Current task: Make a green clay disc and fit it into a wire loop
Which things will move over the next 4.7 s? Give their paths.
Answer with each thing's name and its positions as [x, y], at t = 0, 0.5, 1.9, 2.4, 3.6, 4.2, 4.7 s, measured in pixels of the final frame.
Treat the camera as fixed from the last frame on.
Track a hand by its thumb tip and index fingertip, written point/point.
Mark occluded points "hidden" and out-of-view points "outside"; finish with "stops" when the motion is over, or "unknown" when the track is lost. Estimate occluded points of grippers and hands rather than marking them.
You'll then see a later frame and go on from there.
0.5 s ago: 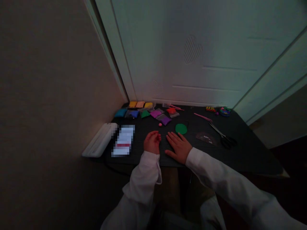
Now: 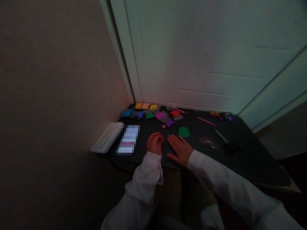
red clay strip: hidden hidden hidden hidden hidden [196, 153] [184, 126]
left hand: [160, 135]/[159, 133] [159, 135]/[158, 133] [158, 135]/[158, 134] [159, 136]/[158, 134] [159, 135]/[159, 134] [180, 148]/[178, 142] [164, 141]/[167, 138]
right hand: [168, 156]/[168, 140] [168, 157]/[166, 139] [167, 157]/[164, 140] [167, 156]/[164, 139] [172, 163]/[167, 145] [214, 149]/[209, 141] [205, 150]/[200, 145]

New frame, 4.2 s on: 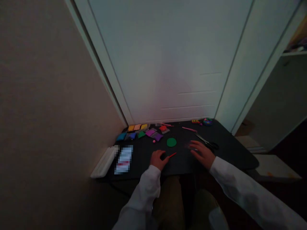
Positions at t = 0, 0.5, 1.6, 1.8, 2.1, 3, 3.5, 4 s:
red clay strip: [171, 156] [164, 134] [156, 127] stops
small pink clay ball: [154, 141] [154, 141] [151, 140] [154, 127] [172, 97] [146, 116] [179, 100] [187, 62]
left hand: [168, 157]/[165, 152] [155, 154]/[157, 151] [153, 139]/[154, 138] [156, 127]/[155, 127] [172, 95]/[171, 97] [149, 113]/[145, 116] [178, 99]/[180, 99] unknown
right hand: [192, 151]/[188, 145] [189, 154]/[185, 151] [211, 136]/[208, 135] [214, 130]/[210, 129] [200, 96]/[196, 94] [193, 109]/[188, 108] [191, 81]/[184, 80] [191, 59]/[192, 51]

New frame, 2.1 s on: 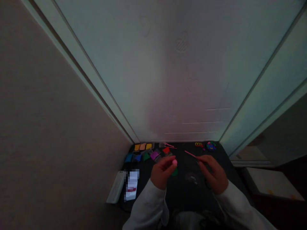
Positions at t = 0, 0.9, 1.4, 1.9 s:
small pink clay ball: [175, 162] [150, 185] [180, 176] [189, 164]
left hand: [175, 165]/[174, 159] [153, 183]/[150, 182] [180, 178]/[182, 170] unknown
right hand: [202, 166]/[198, 160] [194, 176]/[190, 170] [194, 161]/[187, 153] [193, 164]/[196, 142]

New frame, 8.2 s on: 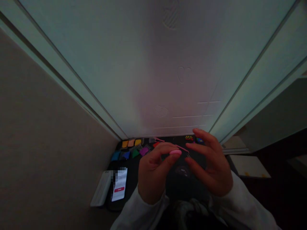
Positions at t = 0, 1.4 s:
small pink clay ball: [176, 153] [183, 156]
left hand: [177, 156]/[179, 152] [183, 159]/[175, 139]
right hand: [190, 161]/[188, 146] [189, 162]/[187, 153]

